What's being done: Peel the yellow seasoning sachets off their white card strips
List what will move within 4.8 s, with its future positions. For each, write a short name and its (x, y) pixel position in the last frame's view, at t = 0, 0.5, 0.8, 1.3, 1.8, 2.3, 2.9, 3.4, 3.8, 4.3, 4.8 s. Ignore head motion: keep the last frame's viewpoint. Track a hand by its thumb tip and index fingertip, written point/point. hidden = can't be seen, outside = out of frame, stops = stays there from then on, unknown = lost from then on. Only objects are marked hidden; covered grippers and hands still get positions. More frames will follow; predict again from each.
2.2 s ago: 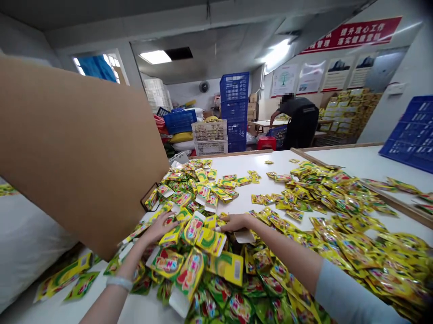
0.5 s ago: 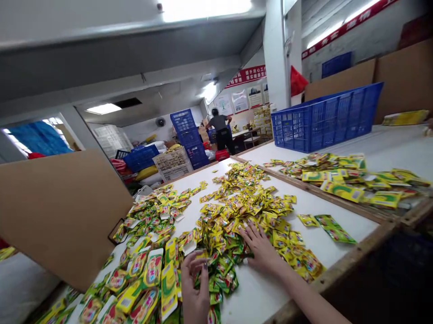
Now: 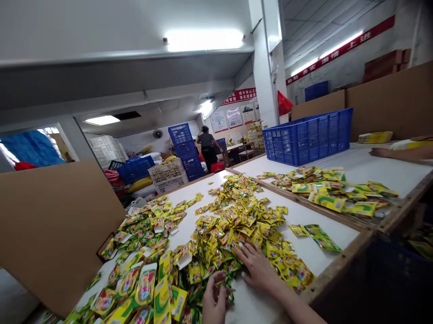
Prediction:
small bunch of green sachets: hidden (241, 267) (240, 283) (228, 281) (237, 283) (227, 289) (215, 273) (227, 293) (210, 287) (221, 313) hidden
yellow-green carton with white flap: hidden hidden hidden hidden hidden hidden hidden (191, 294) (208, 311) (224, 319) outside
right hand: (249, 273)/(234, 248) (251, 268)/(241, 258) (251, 280)/(238, 268) (247, 272)/(241, 264) (237, 277)/(239, 283) (225, 292)/(222, 274) (225, 287)/(221, 281) (234, 288)/(226, 280) (217, 291)/(208, 284) (242, 308)/(223, 311) (265, 294)/(259, 302)

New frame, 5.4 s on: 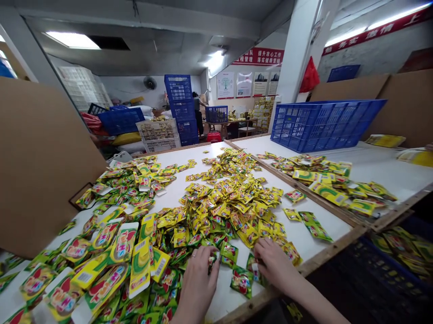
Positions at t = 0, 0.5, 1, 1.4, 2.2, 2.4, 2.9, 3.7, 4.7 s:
small bunch of green sachets: hidden (232, 255) (215, 259) (221, 271) (202, 278) (218, 282) (207, 289) hidden hidden
yellow-green carton with white flap: hidden hidden hidden hidden hidden (174, 296) (196, 307) (265, 234) (325, 217)
small bunch of yellow and green sachets: hidden hidden hidden hidden hidden hidden hidden (220, 272) (218, 258)
left hand: (216, 258)/(219, 254) (216, 263)/(213, 241) unknown
right hand: (265, 258)/(256, 257) (249, 250)/(244, 250) (224, 253)/(229, 256) (215, 271)/(219, 274) (204, 301)/(197, 294) (215, 282)/(212, 277) (215, 285)/(203, 289) (288, 236)/(283, 231) (226, 253)/(227, 256)

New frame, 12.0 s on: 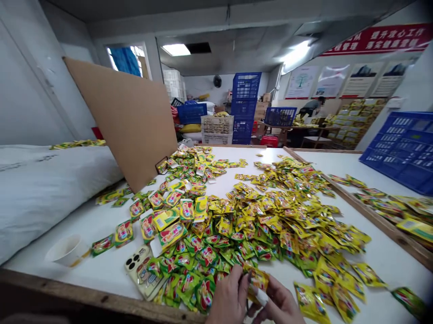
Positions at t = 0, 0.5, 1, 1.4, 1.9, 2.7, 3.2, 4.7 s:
small bunch of yellow and green sachets: (256, 281) (262, 263) (270, 241) (241, 276) hidden hidden hidden hidden
yellow-green carton with white flap: (187, 209) (188, 209) (244, 283) (232, 292) (242, 292) (287, 295) stops
small bunch of green sachets: hidden hidden hidden hidden hidden hidden (252, 264) (256, 295)
left hand: (246, 277)/(248, 287) (190, 201)/(185, 202) (267, 282)/(261, 282) (254, 321)/(248, 279) outside/(255, 271) (221, 222)/(220, 229) (248, 265)/(246, 269) outside/(257, 307)

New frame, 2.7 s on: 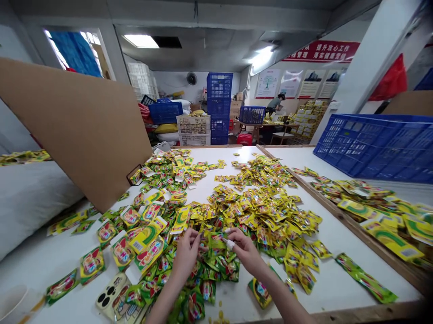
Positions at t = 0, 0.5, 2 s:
small bunch of green sachets: hidden (233, 270) (236, 303)
left hand: (202, 234)/(201, 241) (229, 272)/(227, 276) outside/(238, 311)
right hand: (226, 241)/(223, 244) (239, 271)/(236, 244) (237, 297)/(234, 290)

